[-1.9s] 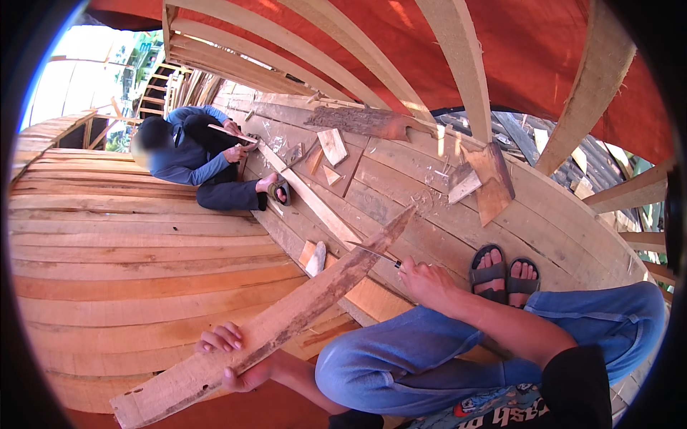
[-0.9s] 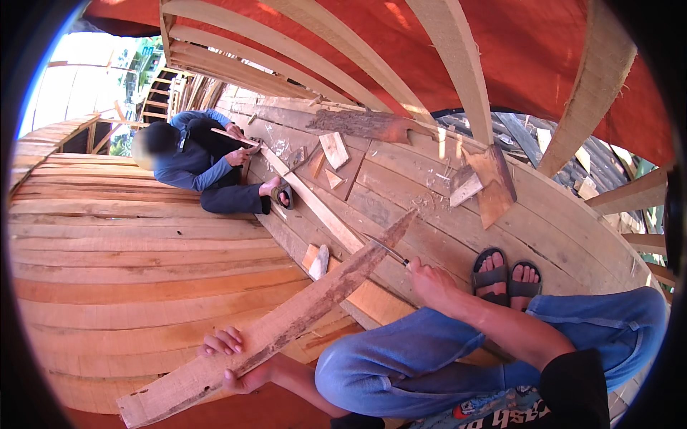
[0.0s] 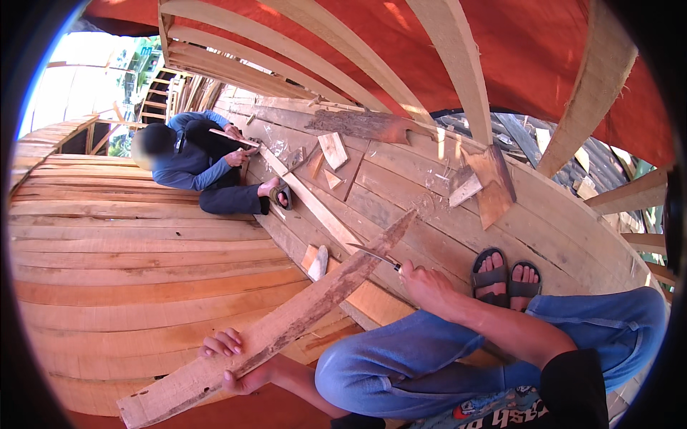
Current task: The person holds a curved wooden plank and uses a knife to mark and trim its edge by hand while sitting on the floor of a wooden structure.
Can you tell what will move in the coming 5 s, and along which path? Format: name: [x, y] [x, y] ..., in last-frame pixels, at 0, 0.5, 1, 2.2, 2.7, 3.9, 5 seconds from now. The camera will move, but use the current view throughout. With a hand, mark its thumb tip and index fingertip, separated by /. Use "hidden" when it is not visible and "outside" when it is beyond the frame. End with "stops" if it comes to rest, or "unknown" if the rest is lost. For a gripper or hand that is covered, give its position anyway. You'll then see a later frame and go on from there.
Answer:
tapered wooden plank: [284, 326] [285, 323] [284, 322] [284, 327] [286, 323] [272, 340] [184, 195]
curved knife: [384, 258] [396, 246] [395, 242] [391, 249] [398, 245] [377, 253] [408, 213]
left hand: [225, 374]/[209, 353] [226, 374]/[209, 353] [227, 374]/[209, 353] [227, 373]/[210, 353] [225, 375]/[210, 353] [234, 383]/[213, 359] [200, 189]/[186, 178]
right hand: [408, 273]/[417, 269] [413, 267]/[419, 264] [414, 262]/[417, 258] [418, 268]/[420, 264] [419, 266]/[420, 261] [416, 266]/[417, 263] [425, 235]/[432, 229]

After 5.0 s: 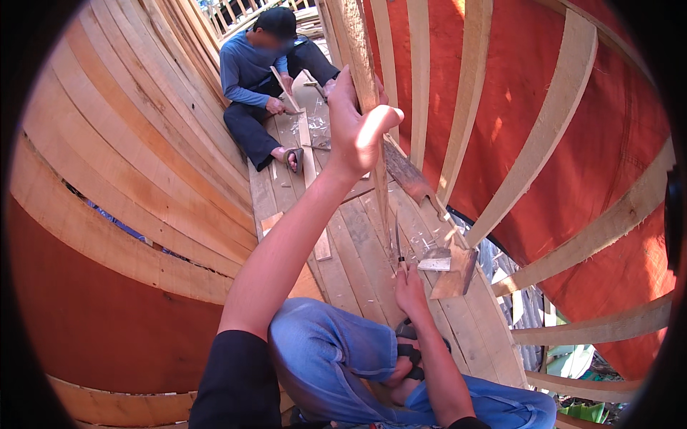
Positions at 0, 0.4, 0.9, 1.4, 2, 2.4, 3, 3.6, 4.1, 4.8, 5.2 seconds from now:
tapered wooden plank: [368, 97] [364, 93] [356, 97] [355, 106] [332, 129] [323, 142] [301, 245] [278, 219] [272, 221] [288, 225] [289, 226]
curved knife: [398, 247] [396, 230] [402, 233] [397, 249] [404, 227] [397, 232] [378, 263] [390, 282] [422, 254] [364, 257] [373, 257]
left hand: [395, 111]/[379, 91] [391, 111]/[380, 80] [385, 118]/[367, 97] [386, 128]/[367, 98] [381, 155]/[359, 116] [381, 177]/[356, 127] [333, 273]/[298, 215] [246, 217]/[240, 178] [228, 217]/[223, 181] [239, 227]/[226, 186] [234, 226]/[225, 187]
right hand: [401, 269]/[404, 270] [397, 257]/[402, 254] [398, 263]/[404, 263] [399, 266]/[407, 269] [399, 254]/[406, 255] [399, 259]/[404, 262] [391, 286]/[397, 288] [400, 295]/[410, 291] [419, 273]/[419, 280] [371, 275]/[371, 281] [371, 275]/[371, 285]

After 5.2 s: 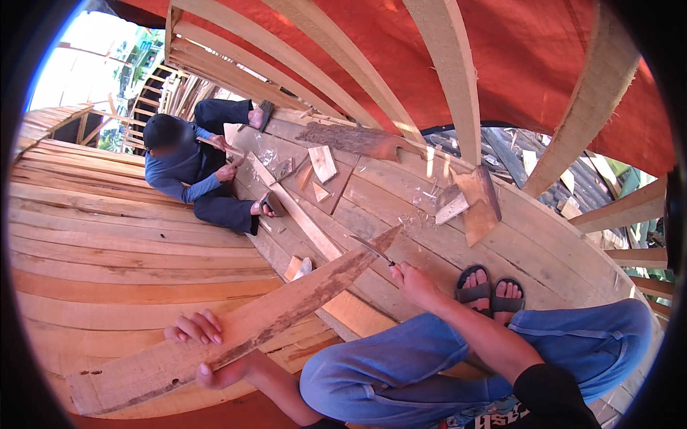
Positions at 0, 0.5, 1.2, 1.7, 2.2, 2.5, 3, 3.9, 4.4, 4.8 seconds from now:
curved knife: [381, 254] [383, 255] [370, 264] [370, 266] [375, 259] [384, 251] [383, 252] [373, 257] [382, 253] [361, 259]

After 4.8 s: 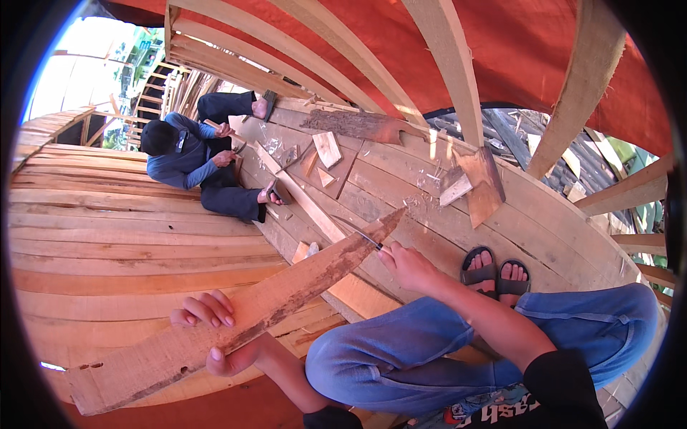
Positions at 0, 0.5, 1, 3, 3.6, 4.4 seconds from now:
curved knife: [368, 238] [391, 232] [394, 231] [404, 229] [396, 232] [392, 229]
right hand: [385, 254]/[396, 258] [402, 256]/[411, 251] [404, 254]/[412, 252] [419, 249]/[422, 247] [410, 252]/[416, 253] [409, 251]/[414, 249]

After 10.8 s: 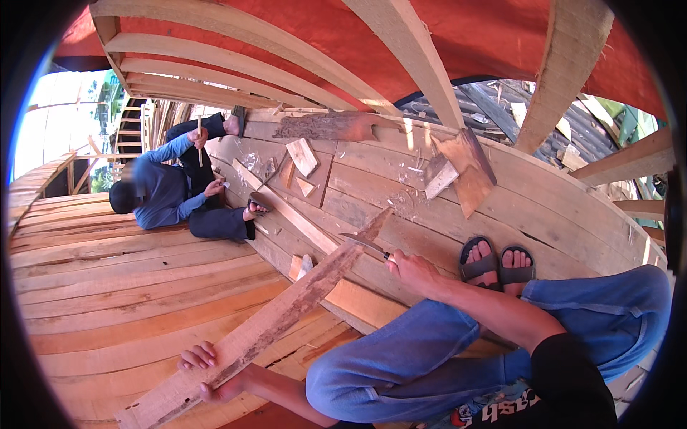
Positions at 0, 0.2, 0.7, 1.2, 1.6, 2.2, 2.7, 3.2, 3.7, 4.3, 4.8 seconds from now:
curved knife: [374, 247] [376, 243] [387, 236] [381, 242] [375, 251] [387, 232] [386, 230] [384, 230] [377, 236] [383, 229] [377, 240]
left hand: [202, 384]/[188, 366] [201, 385]/[188, 366] [200, 384]/[186, 362] [197, 379]/[187, 362] [195, 380]/[187, 364] [182, 370]/[194, 368] stops
right hand: [391, 261]/[400, 259] [391, 256]/[400, 253] [397, 256]/[405, 257] [393, 260]/[402, 261] [392, 261]/[402, 263] [394, 251]/[401, 255] [393, 250]/[401, 255] [393, 247]/[400, 251] [390, 253]/[399, 256] [392, 249]/[402, 252] [389, 254]/[400, 258]

